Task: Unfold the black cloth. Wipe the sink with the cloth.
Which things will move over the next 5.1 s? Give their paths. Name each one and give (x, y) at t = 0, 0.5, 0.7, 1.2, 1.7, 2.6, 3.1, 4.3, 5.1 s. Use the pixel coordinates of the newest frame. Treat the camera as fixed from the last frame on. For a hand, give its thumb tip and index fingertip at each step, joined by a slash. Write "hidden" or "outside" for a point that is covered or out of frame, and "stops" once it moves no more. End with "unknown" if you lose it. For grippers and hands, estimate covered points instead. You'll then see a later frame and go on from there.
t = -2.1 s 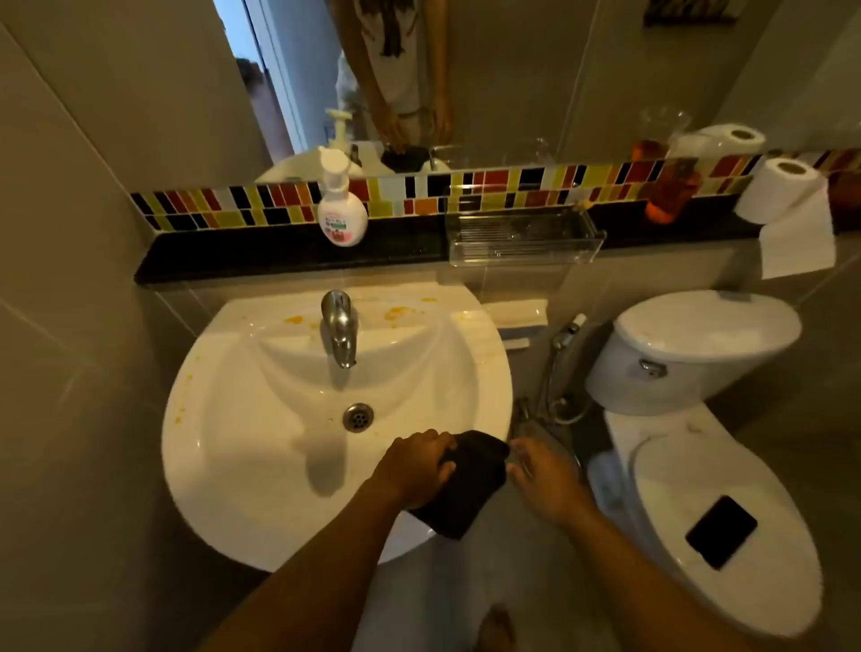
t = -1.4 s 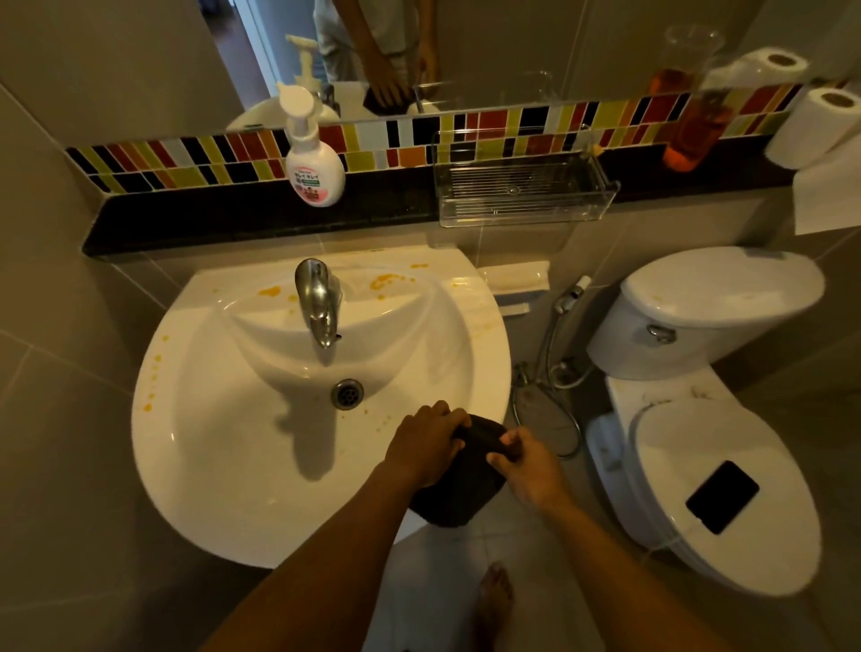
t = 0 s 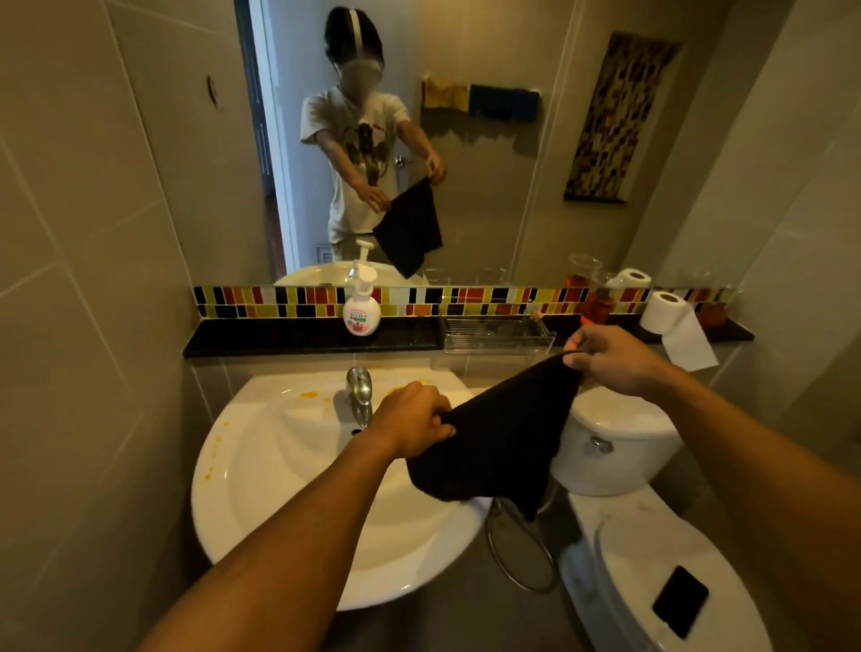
black cloth: (504, 441) (498, 526) (492, 543) (485, 530) (478, 494) (460, 492) (457, 476) (449, 426) (429, 397)
left hand: (454, 426)/(447, 420) (411, 490)/(416, 481) (405, 503)/(410, 497) (413, 477)/(418, 478) (424, 446)/(433, 443) (432, 537)/(418, 514) (430, 529)/(407, 509) (469, 483)/(453, 475) (474, 474)/(457, 468)
right hand: (565, 359)/(563, 357) (587, 523)/(583, 519) (582, 553)/(581, 547) (576, 528)/(576, 531) (567, 472)/(567, 475) (454, 507)/(474, 474) (454, 493)/(481, 463) (457, 425)/(460, 399) (432, 395)/(424, 376)

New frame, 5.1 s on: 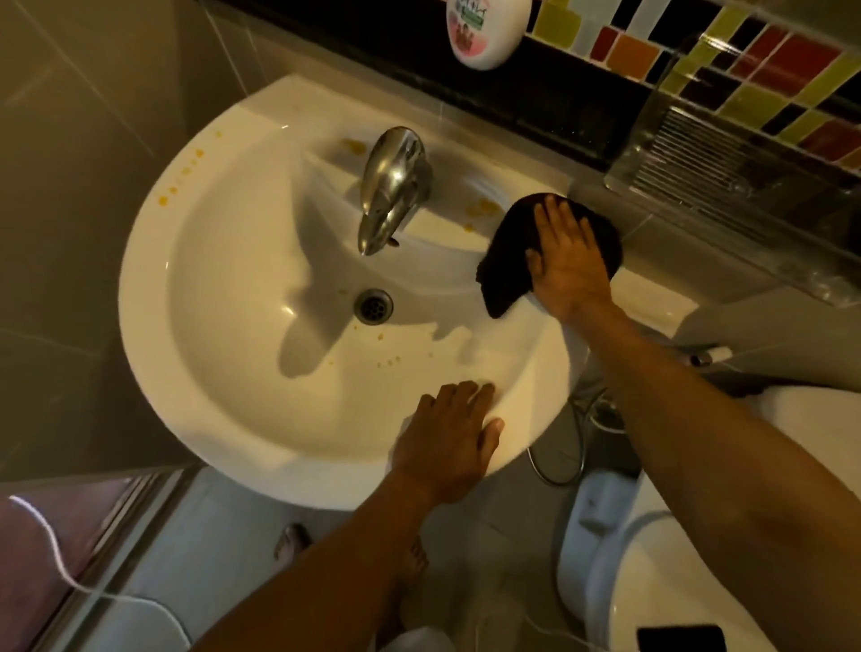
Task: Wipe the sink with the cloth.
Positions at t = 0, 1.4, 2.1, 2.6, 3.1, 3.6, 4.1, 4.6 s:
black cloth: (527, 249) (522, 263) (513, 195) (500, 219) (494, 231) (463, 202) (474, 217) (522, 316)
left hand: (497, 421)/(487, 386) (433, 165)/(421, 118) (427, 153)/(411, 121) (429, 154)/(414, 126) (430, 153)/(414, 121) (430, 151)/(411, 120) (428, 157)/(411, 126) (427, 158)/(412, 128)
right hand: (533, 249)/(544, 207) (532, 277)/(538, 236) (441, 197)/(445, 155) (458, 226)/(473, 195) (434, 232)/(450, 204) (438, 195)/(428, 149) (470, 217)/(483, 176) (534, 358)/(567, 329)

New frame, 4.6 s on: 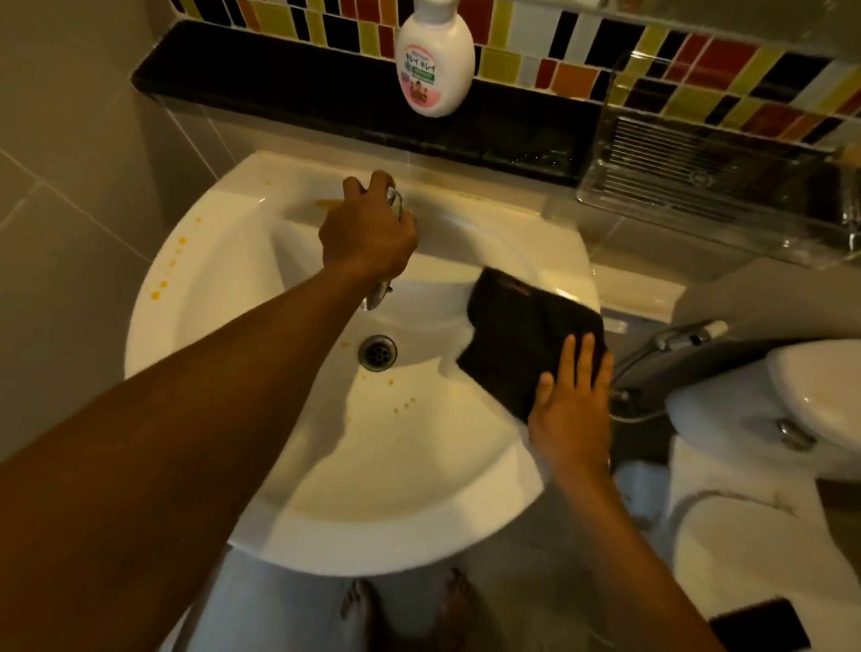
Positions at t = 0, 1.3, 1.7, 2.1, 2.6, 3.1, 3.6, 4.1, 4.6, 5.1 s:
black cloth: (527, 336) (480, 443) (531, 300) (533, 260) (484, 243) (523, 307) (484, 447) (530, 296) (490, 256) (476, 269)
right hand: (549, 374)/(574, 340) (505, 459)/(542, 429) (553, 281)/(575, 252) (462, 244)/(466, 210) (446, 241)/(444, 199) (542, 317)/(570, 280) (496, 470)/(541, 438) (529, 272)/(547, 237) (416, 263)/(419, 227) (434, 261)/(449, 234)

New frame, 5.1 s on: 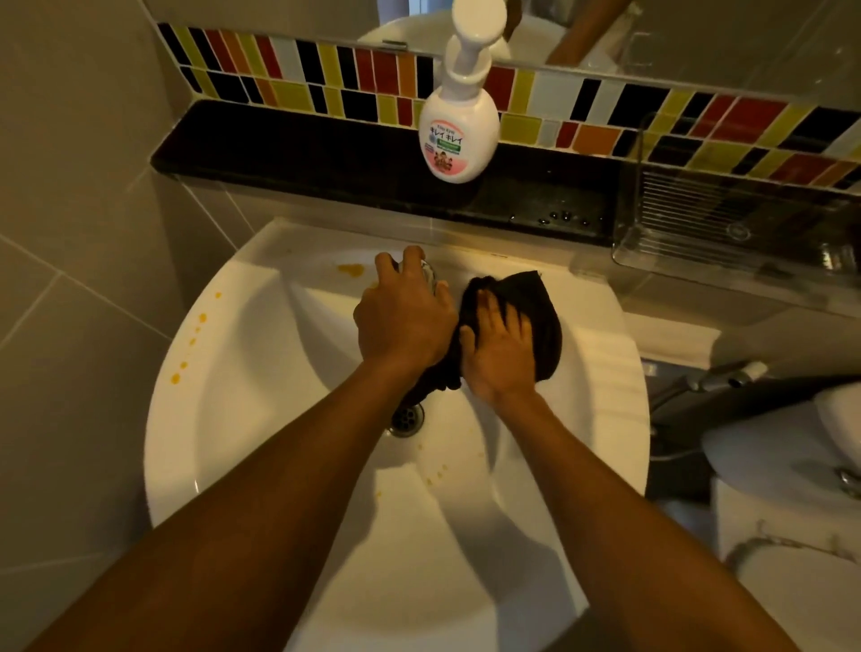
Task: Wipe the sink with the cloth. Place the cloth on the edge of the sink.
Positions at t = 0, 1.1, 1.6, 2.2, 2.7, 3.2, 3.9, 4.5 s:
black cloth: (504, 327) (566, 462) (548, 509) (568, 512) (577, 527) (631, 593) (494, 571) (250, 575)
left hand: (442, 277)/(416, 251) (442, 279)/(417, 258) (440, 284)/(413, 254) (531, 465)/(540, 391) (524, 552)/(537, 504) (579, 563)/(595, 508) (353, 554)/(370, 513) outside/(12, 546)
right hand: (463, 324)/(476, 294) (583, 511)/(628, 477) (579, 517)/(638, 490) (657, 509)/(681, 487) (639, 502)/(644, 505) (668, 581)/(645, 561) (570, 569)/(547, 520) (387, 520)/(368, 458)

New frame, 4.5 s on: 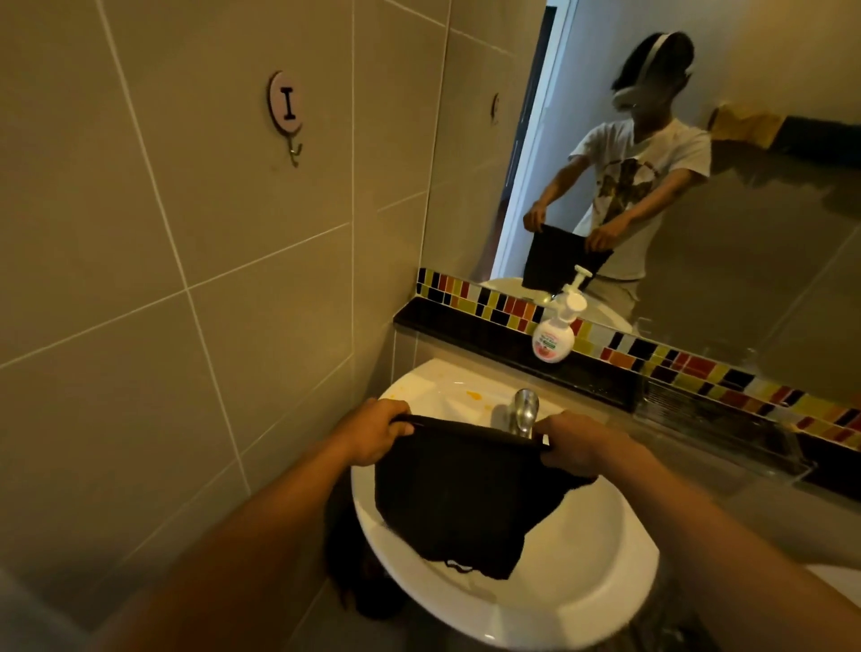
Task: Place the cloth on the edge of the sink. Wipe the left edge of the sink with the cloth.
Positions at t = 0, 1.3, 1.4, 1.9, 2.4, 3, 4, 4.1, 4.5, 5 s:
black cloth: (464, 491) (436, 453) (425, 449) (371, 483) (377, 490) (367, 480) (425, 394) (408, 401) (436, 395) (445, 404)
left hand: (410, 426)/(413, 429) (389, 410)/(392, 417) (356, 403)/(356, 414) (304, 442)/(299, 442) (314, 432)/(317, 436) (331, 497)/(322, 481) (384, 414)/(364, 414) (383, 410)/(358, 410) (387, 412)/(367, 410) (388, 405)/(366, 404)
right hand: (546, 456)/(533, 441) (477, 402)/(473, 400) (491, 398)/(484, 396) (463, 448)/(465, 450) (431, 439)/(427, 442) (350, 476)/(358, 445) (400, 382)/(411, 369) (380, 393)/(380, 384) (458, 390)/(466, 373) (454, 403)/(482, 400)

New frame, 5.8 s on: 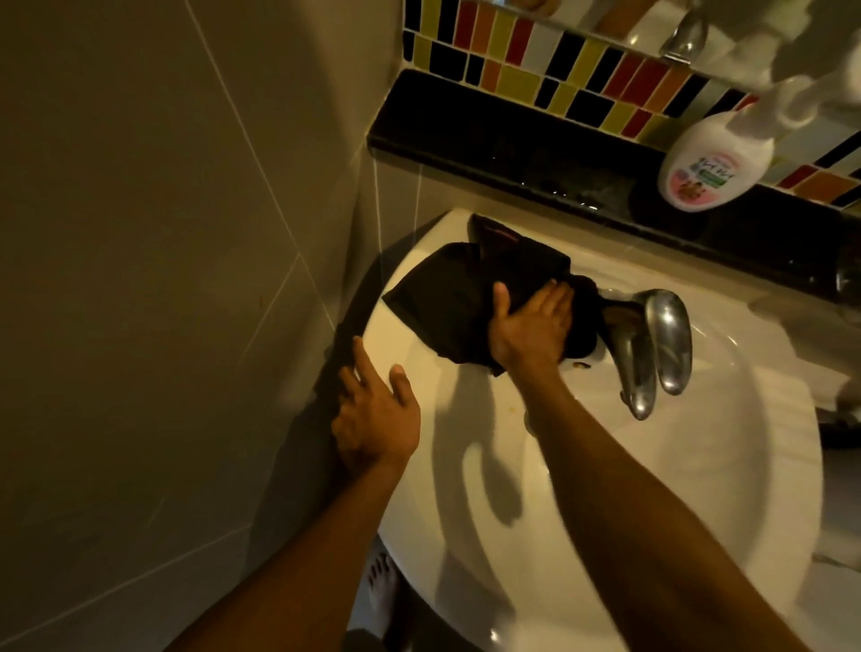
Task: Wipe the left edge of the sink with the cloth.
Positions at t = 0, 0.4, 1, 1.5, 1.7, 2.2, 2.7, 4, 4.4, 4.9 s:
black cloth: (482, 296) (494, 306) (481, 283) (463, 270) (431, 278) (523, 290) (481, 285) (430, 308) (514, 304) (505, 313)
left hand: (395, 368)/(353, 344) (396, 369)/(354, 345) (397, 370)/(358, 349) (399, 364)/(354, 349) (396, 363)/(350, 347) (392, 359)/(346, 344) (342, 390)/(336, 391) (393, 427)/(336, 405) (393, 427)/(335, 409) (396, 427)/(342, 409)
right hand: (501, 289)/(553, 280) (515, 327)/(563, 306) (487, 255)/(499, 222) (460, 245)/(464, 214) (393, 311)/(382, 279) (535, 304)/(566, 284) (442, 274)/(435, 257) (433, 264)/(440, 229) (535, 316)/(570, 288) (488, 289)/(535, 271)

